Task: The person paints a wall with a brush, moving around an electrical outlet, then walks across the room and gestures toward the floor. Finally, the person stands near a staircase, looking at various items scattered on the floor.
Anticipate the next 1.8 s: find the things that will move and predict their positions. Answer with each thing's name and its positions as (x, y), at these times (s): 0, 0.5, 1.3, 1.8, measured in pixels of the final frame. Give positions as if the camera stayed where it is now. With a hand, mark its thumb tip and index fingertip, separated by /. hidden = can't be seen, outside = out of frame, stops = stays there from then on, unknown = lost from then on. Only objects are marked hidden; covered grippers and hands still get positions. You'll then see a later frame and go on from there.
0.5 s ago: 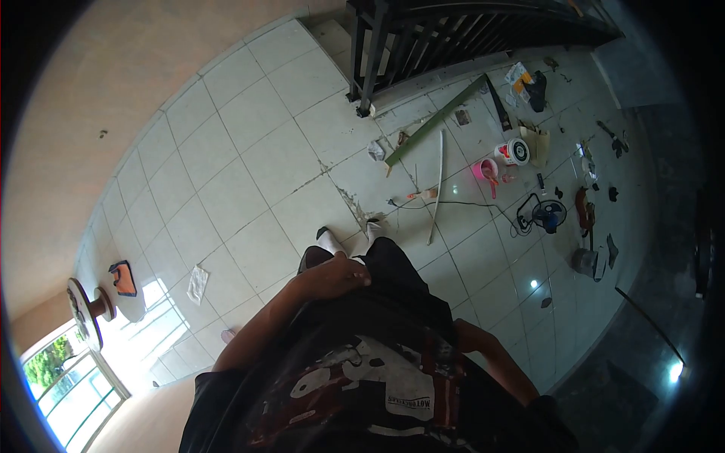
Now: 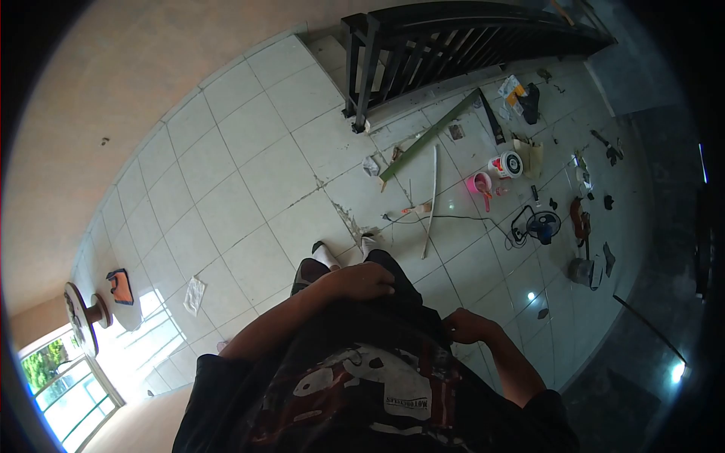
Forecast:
left hand: (391, 290)/(387, 285) (341, 261)/(350, 272) (382, 281)/(364, 284) (371, 282)/(358, 291)
right hand: (445, 336)/(441, 336) (442, 324)/(440, 321) (423, 342)/(415, 337) (447, 323)/(428, 323)

